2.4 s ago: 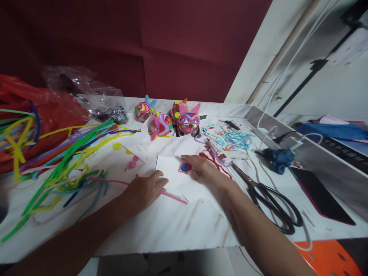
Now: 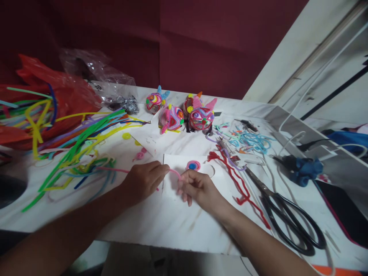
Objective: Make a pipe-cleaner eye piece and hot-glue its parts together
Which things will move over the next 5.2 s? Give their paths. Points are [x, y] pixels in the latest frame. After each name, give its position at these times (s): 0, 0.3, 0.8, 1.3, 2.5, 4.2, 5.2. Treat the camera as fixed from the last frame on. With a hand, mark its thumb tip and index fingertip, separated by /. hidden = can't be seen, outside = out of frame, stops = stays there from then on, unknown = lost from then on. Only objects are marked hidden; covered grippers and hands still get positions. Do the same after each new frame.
long pink pipe cleaner: [171, 171] [173, 164] [185, 116] [179, 120] [187, 176] [187, 178] [194, 183]
left hand: [164, 172]/[169, 171] [165, 163]/[170, 162] [189, 162]/[199, 158] [183, 155]/[178, 119] [180, 168]/[189, 169] [183, 178]/[183, 181] [192, 169]/[186, 171]
right hand: [176, 184]/[180, 187] [181, 178]/[184, 180] [203, 192]/[193, 193] [205, 178]/[192, 176] [198, 167]/[190, 171] unknown

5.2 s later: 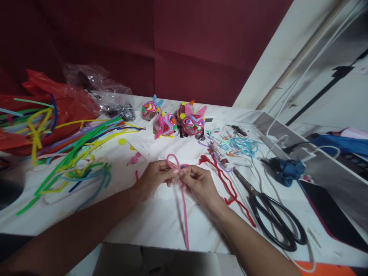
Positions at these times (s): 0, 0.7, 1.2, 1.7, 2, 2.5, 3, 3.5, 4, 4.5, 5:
long pink pipe cleaner: [181, 182] [174, 184] [173, 181] [176, 173] [177, 173] [175, 173] [176, 181] [177, 174] [173, 166] [169, 167] [177, 171]
left hand: [181, 171]/[177, 173] [181, 170]/[172, 172] [181, 171]/[175, 175] [184, 172]/[173, 176] [185, 174]/[172, 177] [183, 170]/[172, 175] [184, 176]/[178, 175] [185, 176]/[179, 177] [177, 169]/[172, 169] [170, 171]/[168, 169] [172, 173]/[173, 173]
right hand: [177, 173]/[179, 178] [174, 176]/[181, 169] [176, 176]/[180, 176] [175, 177]/[181, 176] [185, 165]/[187, 168] [183, 167]/[185, 168] [178, 174]/[183, 173] [177, 176]/[182, 176] [182, 172]/[186, 169] [197, 161]/[200, 162] [182, 171]/[178, 167]

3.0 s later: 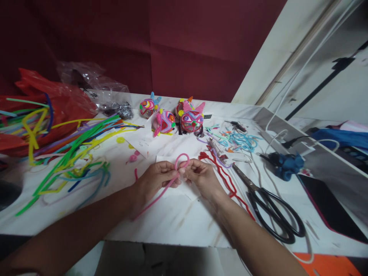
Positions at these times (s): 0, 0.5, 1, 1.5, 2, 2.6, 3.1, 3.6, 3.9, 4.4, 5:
long pink pipe cleaner: [175, 178] [176, 171] [172, 163] [168, 164] [176, 168] [178, 173] [180, 172] [179, 162] [178, 163] [177, 163] [180, 168]
left hand: [183, 173]/[177, 172] [183, 173]/[178, 174] [175, 166]/[171, 166] [169, 168]/[167, 167] [171, 170]/[172, 170] [168, 170]/[169, 173] [174, 170]/[176, 174] [173, 165]/[173, 169] [174, 169]/[174, 171] [175, 164]/[172, 161] [176, 161]/[174, 167]
right hand: [176, 171]/[182, 170] [175, 173]/[181, 173] [181, 169]/[185, 166] [196, 158]/[198, 158] [181, 168]/[177, 165] [184, 166]/[177, 165] [183, 168]/[176, 169] [187, 160]/[185, 162] [185, 159]/[186, 162] [186, 160]/[183, 151] [182, 165]/[180, 165]

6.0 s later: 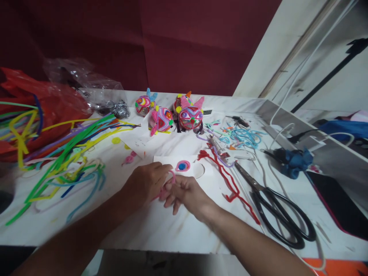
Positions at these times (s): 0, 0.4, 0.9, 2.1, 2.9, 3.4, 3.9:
long pink pipe cleaner: [167, 184] [165, 181] [168, 190] [168, 179] [166, 175] stops
short bent pink pipe cleaner: hidden hidden [140, 249] [142, 229] stops
left hand: [164, 173]/[168, 178] [164, 170]/[167, 176] [164, 164]/[165, 168] [177, 172]/[171, 172] [175, 171]/[167, 164] [177, 170]/[168, 162] [177, 173]/[171, 167]
right hand: [162, 184]/[164, 191] [167, 178]/[169, 183] [165, 180]/[173, 185] [173, 172]/[178, 173] [171, 171]/[175, 173] [172, 171]/[176, 179] [172, 169]/[178, 177]

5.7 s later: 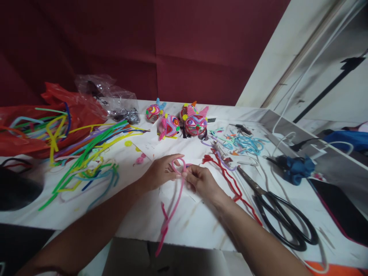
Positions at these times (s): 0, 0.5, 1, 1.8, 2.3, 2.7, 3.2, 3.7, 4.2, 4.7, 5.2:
long pink pipe cleaner: [182, 184] [183, 184] [187, 185] [190, 180] [189, 179] [182, 173] [181, 171] [178, 170] stops
short bent pink pipe cleaner: [165, 228] [173, 231] [179, 230] [198, 206] [200, 206] [217, 194] stops
left hand: [181, 176]/[182, 156] [181, 175]/[181, 155] [182, 171]/[182, 160] [174, 168]/[177, 170] [174, 172]/[178, 174] [174, 172]/[177, 174] [175, 171]/[178, 173] [175, 169]/[177, 169] [171, 173]/[175, 169] [164, 171]/[171, 166] [164, 169]/[170, 166]
right hand: [179, 172]/[187, 180] [178, 175]/[185, 178] [181, 172]/[187, 176] [181, 172]/[183, 176] [181, 171]/[179, 171] [189, 181]/[186, 180] [190, 181]/[186, 179] [193, 181]/[186, 177] [194, 182]/[186, 177] [192, 181]/[184, 174] [191, 181]/[183, 174]

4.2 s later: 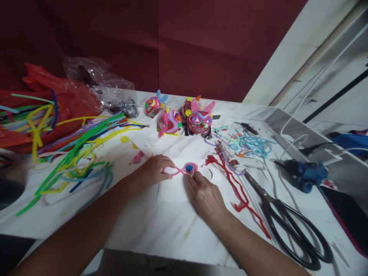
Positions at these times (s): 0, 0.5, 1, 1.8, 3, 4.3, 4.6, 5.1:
left hand: [171, 174]/[176, 170] [164, 171]/[171, 167] [164, 170]/[170, 166] [164, 170]/[171, 166] [168, 167]/[169, 168] [170, 168]/[172, 166] [168, 168]/[172, 165] [173, 168]/[172, 166]
right hand: [195, 185]/[187, 179] [193, 184]/[185, 176] [193, 184]/[184, 176] [191, 182]/[183, 171] [191, 182]/[183, 171] [188, 181]/[182, 174] stops

